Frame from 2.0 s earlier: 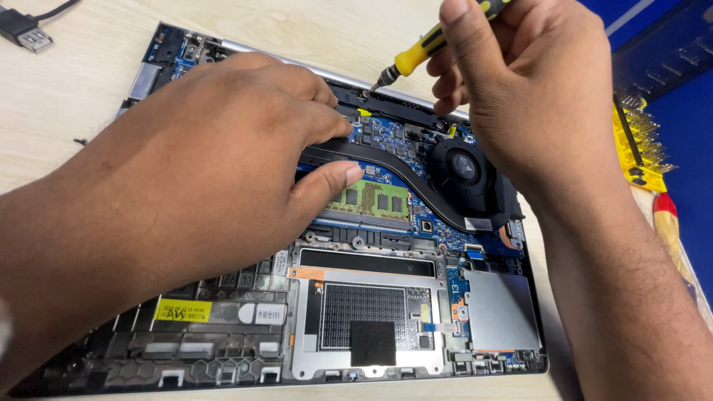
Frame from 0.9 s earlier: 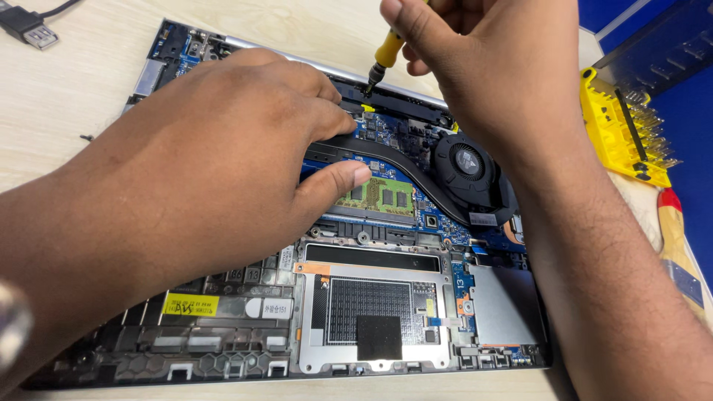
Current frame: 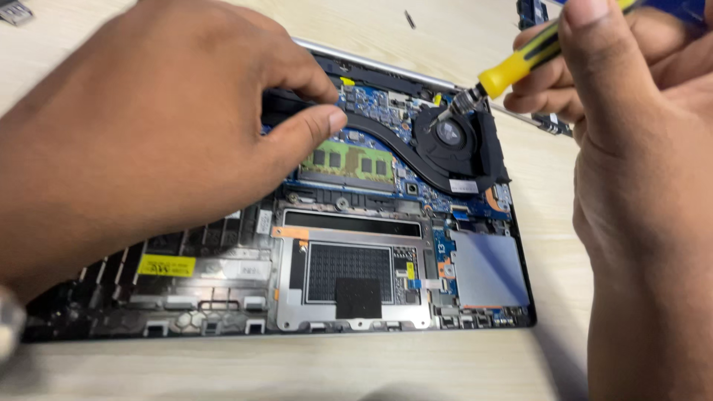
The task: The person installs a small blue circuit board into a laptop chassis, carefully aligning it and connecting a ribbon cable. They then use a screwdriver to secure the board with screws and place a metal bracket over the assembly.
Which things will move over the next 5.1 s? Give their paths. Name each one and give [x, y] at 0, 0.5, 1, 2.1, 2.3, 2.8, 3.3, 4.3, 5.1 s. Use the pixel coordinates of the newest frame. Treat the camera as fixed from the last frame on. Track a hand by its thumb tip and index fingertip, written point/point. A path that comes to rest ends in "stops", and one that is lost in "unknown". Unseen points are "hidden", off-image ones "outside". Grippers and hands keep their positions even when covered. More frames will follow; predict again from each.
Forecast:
yellow and black screwdriver: [537, 51] [564, 172] [555, 179] [538, 188] [539, 181] [544, 165] [603, 178] [600, 180] [558, 187]
flat-head silver screw: [429, 129] [397, 211] [385, 222] [379, 233] [389, 231] [414, 224] [437, 218] [453, 256] [459, 275]
left hand: [331, 120]/[313, 90] [379, 225]/[353, 179] [370, 264]/[352, 219] [373, 262]/[355, 239] [381, 265]/[354, 242] [387, 260]/[354, 235] [380, 260]/[357, 235] [395, 277]/[356, 260] [388, 272]/[351, 269]
right hand: [584, 17]/[539, 64] [615, 186]/[625, 134] [601, 184]/[642, 120] [563, 191]/[639, 124] [564, 180]/[623, 137] [566, 177]/[685, 99] [646, 193]/[585, 190] [594, 196]/outside [653, 192]/[685, 115]

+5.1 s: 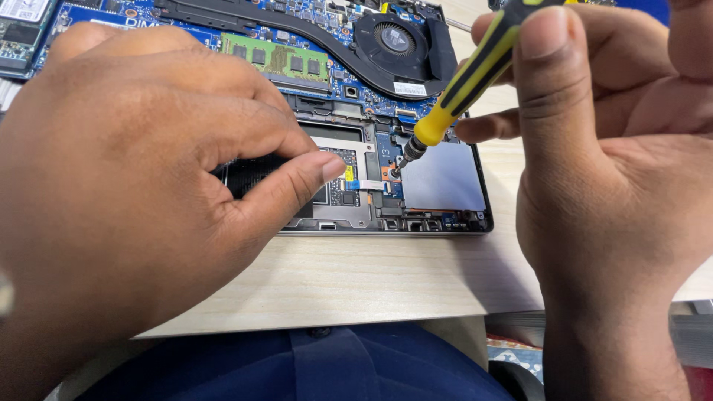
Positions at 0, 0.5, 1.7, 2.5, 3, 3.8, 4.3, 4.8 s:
yellow and black screwdriver: [477, 71] [467, 84] [488, 78] [487, 83] [470, 69] [479, 76] stops
right hand: [550, 52]/outside [501, 57]/[542, 38] [556, 24]/[544, 48] [519, 45]/[533, 37] [549, 63]/[546, 4] [492, 62]/[511, 43] [514, 33]/[526, 12] [511, 39]/outside

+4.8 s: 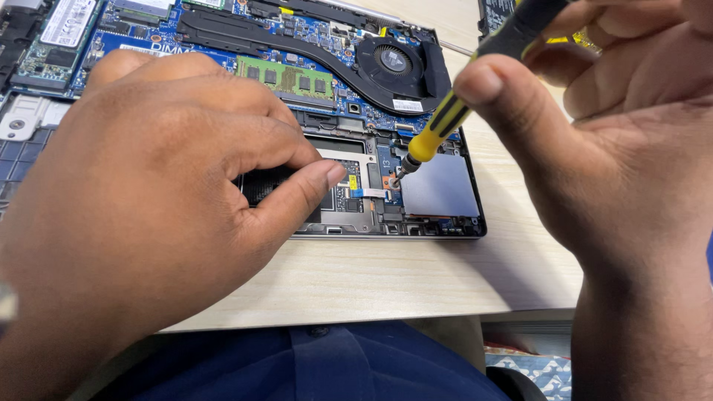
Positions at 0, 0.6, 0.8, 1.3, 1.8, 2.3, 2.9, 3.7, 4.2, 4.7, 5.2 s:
yellow and black screwdriver: [468, 91] [475, 82] [475, 93] [476, 89] [460, 80] [444, 78] outside hidden hidden outside [127, 182]
flat-head silver screw: [394, 183] [393, 182] [392, 183] [394, 181] [394, 183] [389, 180] [332, 198] stops
left hand: [325, 181]/[295, 181] [322, 180]/[288, 186] [323, 181]/[289, 182] [323, 178]/[292, 183] [324, 184]/[290, 184] [321, 185]/[293, 182] outside outside outside unknown
right hand: [500, 58]/[526, 15] [504, 66]/[552, 2] [500, 71]/[557, 2] [500, 71]/outside [490, 68]/outside [453, 71]/outside outside unknown

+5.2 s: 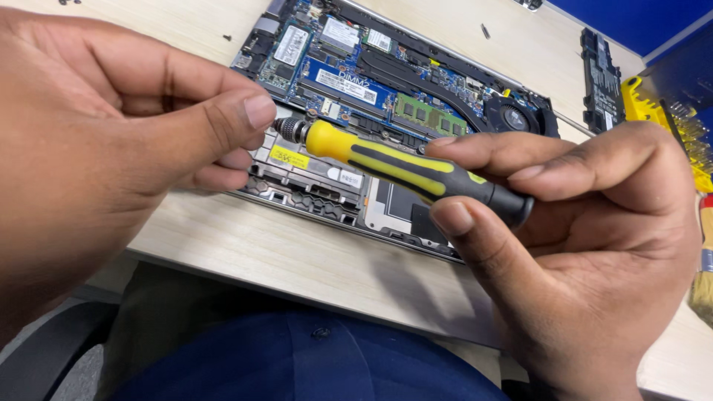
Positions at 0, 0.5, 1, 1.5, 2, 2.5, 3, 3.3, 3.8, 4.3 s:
yellow and black screwdriver: [396, 166] [500, 158] [572, 130] [580, 150] [576, 147] [540, 164] [541, 185] [543, 184] [479, 149] [496, 113]
left hand: [264, 95]/[261, 98] [303, 95]/[299, 86] [324, 72]/[326, 76] [327, 77]/[342, 76] [343, 123]/[339, 88] [357, 149]/[366, 131] [368, 190]/[354, 187] [294, 144]/[278, 108] [191, 53]/[224, 56] [301, 87]/[323, 93]
right hand: [458, 196]/[541, 193] [595, 167]/[625, 143] [657, 159]/[609, 141] [649, 128]/[636, 104] [646, 114]/[636, 98] [610, 98]/[580, 90] [592, 94]/[542, 77] [591, 96]/[547, 89] [519, 131]/[524, 67] [560, 124]/[580, 50]

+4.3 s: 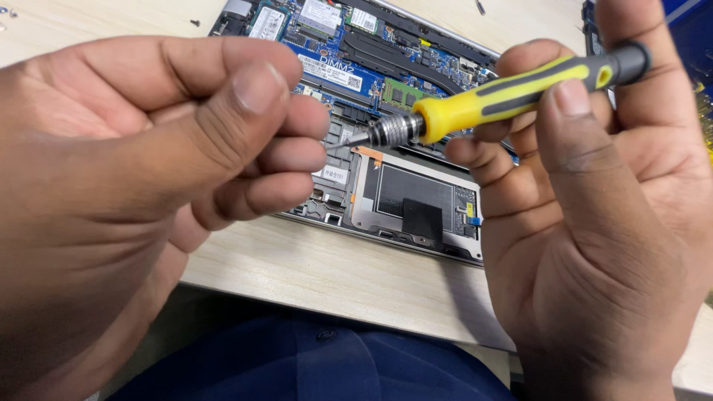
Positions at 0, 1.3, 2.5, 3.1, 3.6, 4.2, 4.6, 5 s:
small black screw: hidden hidden hidden [306, 79] [307, 90] [128, 74] [49, 68] outside
left hand: [254, 75]/[290, 81] [251, 70]/[311, 74] [268, 94]/[318, 81] [265, 82]/[340, 107] [277, 94]/[351, 105] [55, 40]/[76, 40] [54, 44]/[62, 41] [59, 50]/[67, 45]

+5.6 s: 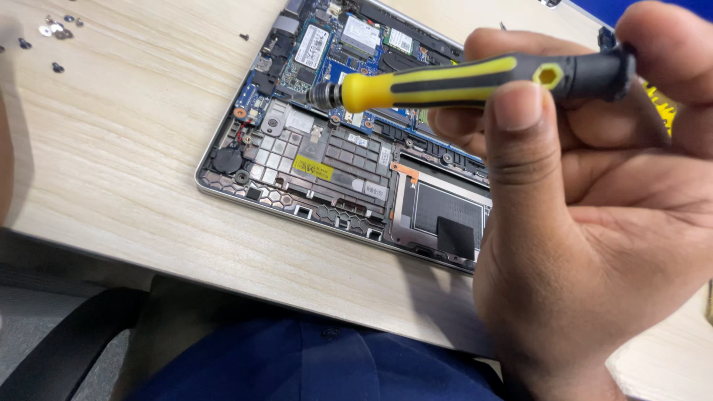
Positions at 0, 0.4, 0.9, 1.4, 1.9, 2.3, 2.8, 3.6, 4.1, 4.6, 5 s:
yellow and black screwdriver: [457, 86] [457, 94] [464, 96] [436, 135] [350, 145] [260, 128] [279, 164] [353, 256] [357, 290] [406, 250] [419, 225]
left hand: [107, 56]/[117, 50] [103, 57]/[112, 50] [97, 57]/[108, 48] [277, 149]/[263, 103] [233, 115]/[210, 67] [122, 77]/[146, 79] [114, 88]/[152, 107] unknown
right hand: [527, 98]/[624, 36] [517, 102]/[617, 56] [526, 102]/[630, 50] [518, 122]/[631, 108] [433, 205]/[475, 167] [356, 252]/[382, 192] [367, 296]/[372, 195] [360, 306]/[373, 242] [341, 334]/[368, 306] [375, 311]/[337, 317] [367, 287]/[358, 273]

